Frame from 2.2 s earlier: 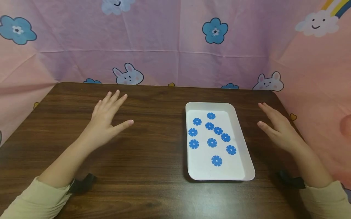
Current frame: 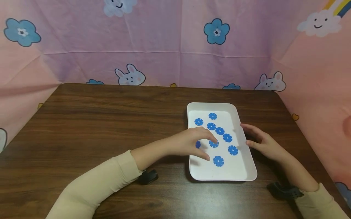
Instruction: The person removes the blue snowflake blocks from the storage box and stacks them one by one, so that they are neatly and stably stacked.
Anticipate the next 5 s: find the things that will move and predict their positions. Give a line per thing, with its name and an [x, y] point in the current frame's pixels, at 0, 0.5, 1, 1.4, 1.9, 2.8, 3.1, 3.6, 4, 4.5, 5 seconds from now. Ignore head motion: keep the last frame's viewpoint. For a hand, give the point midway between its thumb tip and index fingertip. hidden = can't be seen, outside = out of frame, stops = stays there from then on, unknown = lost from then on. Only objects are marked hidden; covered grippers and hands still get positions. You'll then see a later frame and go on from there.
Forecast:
blue snowflake block: [218, 161] [218, 161] [218, 161] [218, 162] [216, 164] [217, 157] [211, 151] [192, 140] [180, 139] [170, 142] [167, 144]
left hand: [208, 151] [212, 160] [214, 164] [214, 165] [213, 165] [214, 160] [207, 153] [188, 143] [175, 141] [166, 143] [163, 145]

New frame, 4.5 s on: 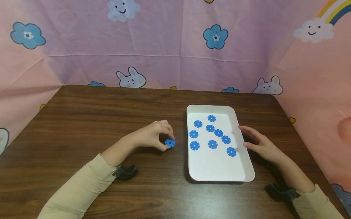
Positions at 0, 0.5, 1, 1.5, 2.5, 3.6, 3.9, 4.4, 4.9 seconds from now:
blue snowflake block: [212, 144] [212, 144] [212, 144] [212, 144] [212, 144] [212, 146] [212, 142] [206, 137] [192, 138]
left hand: [166, 144] [162, 146] [165, 143] [183, 142] [208, 146] [208, 147] [208, 144] [202, 138] [188, 139]

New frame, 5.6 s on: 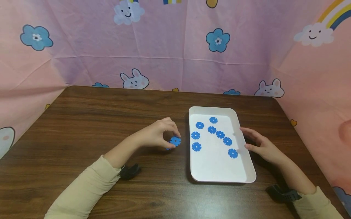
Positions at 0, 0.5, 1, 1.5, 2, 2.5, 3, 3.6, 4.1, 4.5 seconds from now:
blue snowflake block: [175, 141] [170, 144] stops
left hand: [172, 143] [166, 146] [166, 147] [165, 147] [166, 146] [177, 140] [192, 146] [196, 145] [194, 147] [193, 147]

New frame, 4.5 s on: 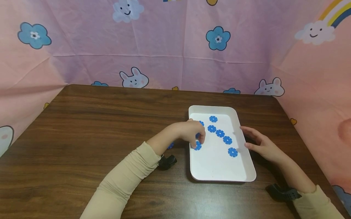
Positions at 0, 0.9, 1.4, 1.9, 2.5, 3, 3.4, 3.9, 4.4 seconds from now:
blue snowflake block: [197, 145] [196, 147] [200, 146] [199, 136] [183, 138] [173, 141] [168, 144] stops
left hand: [193, 146] [194, 145] [197, 141] [195, 133] [177, 134] [168, 137] [164, 140] stops

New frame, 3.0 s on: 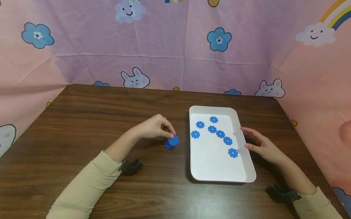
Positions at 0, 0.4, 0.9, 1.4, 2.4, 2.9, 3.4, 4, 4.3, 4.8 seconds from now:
left hand: [168, 137] [165, 140] [165, 140] [164, 139] [165, 140] [165, 140] [166, 137] [182, 134] [197, 138] [217, 151]

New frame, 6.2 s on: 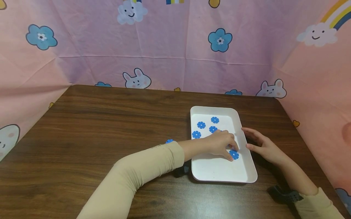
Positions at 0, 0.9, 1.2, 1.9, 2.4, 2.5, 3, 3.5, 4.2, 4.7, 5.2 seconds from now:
blue snowflake block: [234, 155] [233, 157] [233, 156] [231, 154] [216, 147] [212, 145] [195, 139] [184, 136] [174, 139] [172, 141] [171, 142]
left hand: [230, 156] [229, 158] [230, 158] [226, 156] [211, 148] [207, 146] [191, 141] [180, 137] [170, 140] [167, 142] [167, 143]

